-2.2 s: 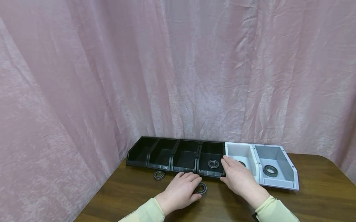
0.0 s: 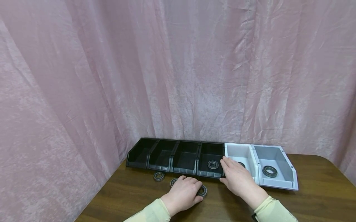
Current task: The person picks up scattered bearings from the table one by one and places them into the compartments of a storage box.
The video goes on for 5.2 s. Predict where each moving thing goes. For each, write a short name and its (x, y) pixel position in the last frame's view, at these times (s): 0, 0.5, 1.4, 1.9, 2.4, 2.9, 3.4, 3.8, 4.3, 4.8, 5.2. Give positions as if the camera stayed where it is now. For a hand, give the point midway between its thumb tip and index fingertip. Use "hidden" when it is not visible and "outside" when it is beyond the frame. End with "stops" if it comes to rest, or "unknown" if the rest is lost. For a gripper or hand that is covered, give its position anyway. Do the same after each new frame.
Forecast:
metal ball bearing: (201, 191) (200, 192) (199, 188) (197, 180) (195, 175) (193, 169) (192, 164) (190, 160) (187, 157) (184, 155) (184, 156)
left hand: (200, 193) (199, 194) (198, 189) (196, 182) (194, 176) (192, 171) (191, 164) (189, 161) (186, 157) (184, 154) (184, 156)

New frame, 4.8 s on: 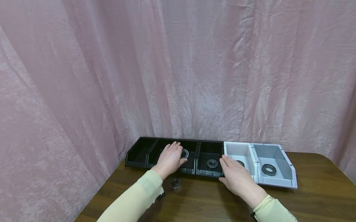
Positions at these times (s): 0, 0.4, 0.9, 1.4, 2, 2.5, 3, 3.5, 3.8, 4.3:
metal ball bearing: (183, 154) (183, 155) (183, 157) (184, 158) (185, 159) stops
left hand: (183, 154) (183, 155) (182, 156) (183, 157) (183, 160) (184, 162) (184, 163) (184, 164) (185, 160) (185, 155)

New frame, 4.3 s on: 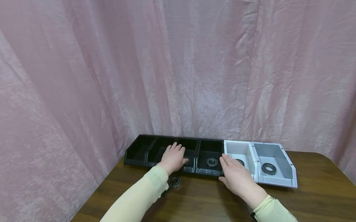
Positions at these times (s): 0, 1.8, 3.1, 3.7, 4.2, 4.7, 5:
left hand: (185, 154) (182, 167) (179, 181) (178, 185) (177, 188) stops

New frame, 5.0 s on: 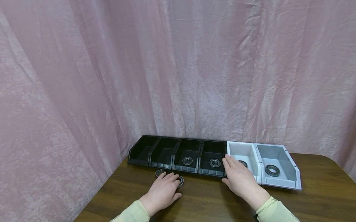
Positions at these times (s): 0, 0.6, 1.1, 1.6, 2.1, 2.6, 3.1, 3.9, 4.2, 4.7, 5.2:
metal ball bearing: (177, 181) (178, 183) (178, 185) (178, 185) (178, 185) (179, 185) (179, 186) (180, 187) (180, 183) (178, 176) (175, 168)
left hand: (179, 189) (179, 190) (181, 185) (181, 186) (179, 186) (179, 187) (179, 187) (180, 188) (181, 183) (179, 176) (176, 167)

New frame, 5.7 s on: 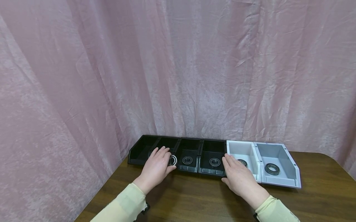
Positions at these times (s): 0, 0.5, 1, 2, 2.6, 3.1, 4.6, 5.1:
metal ball bearing: (171, 161) (166, 158) (164, 156) (164, 156) (166, 156) stops
left hand: (171, 161) (166, 158) (164, 157) (164, 156) (166, 155) (167, 155) (167, 159) (167, 159)

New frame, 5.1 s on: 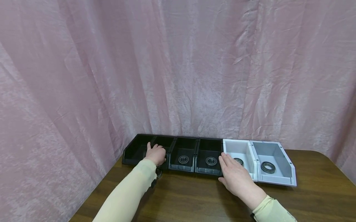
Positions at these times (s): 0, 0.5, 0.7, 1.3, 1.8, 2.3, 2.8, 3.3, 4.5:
left hand: (163, 159) (164, 154) (163, 152) (162, 150) (165, 154) (163, 159) (161, 166) (159, 170) (157, 178)

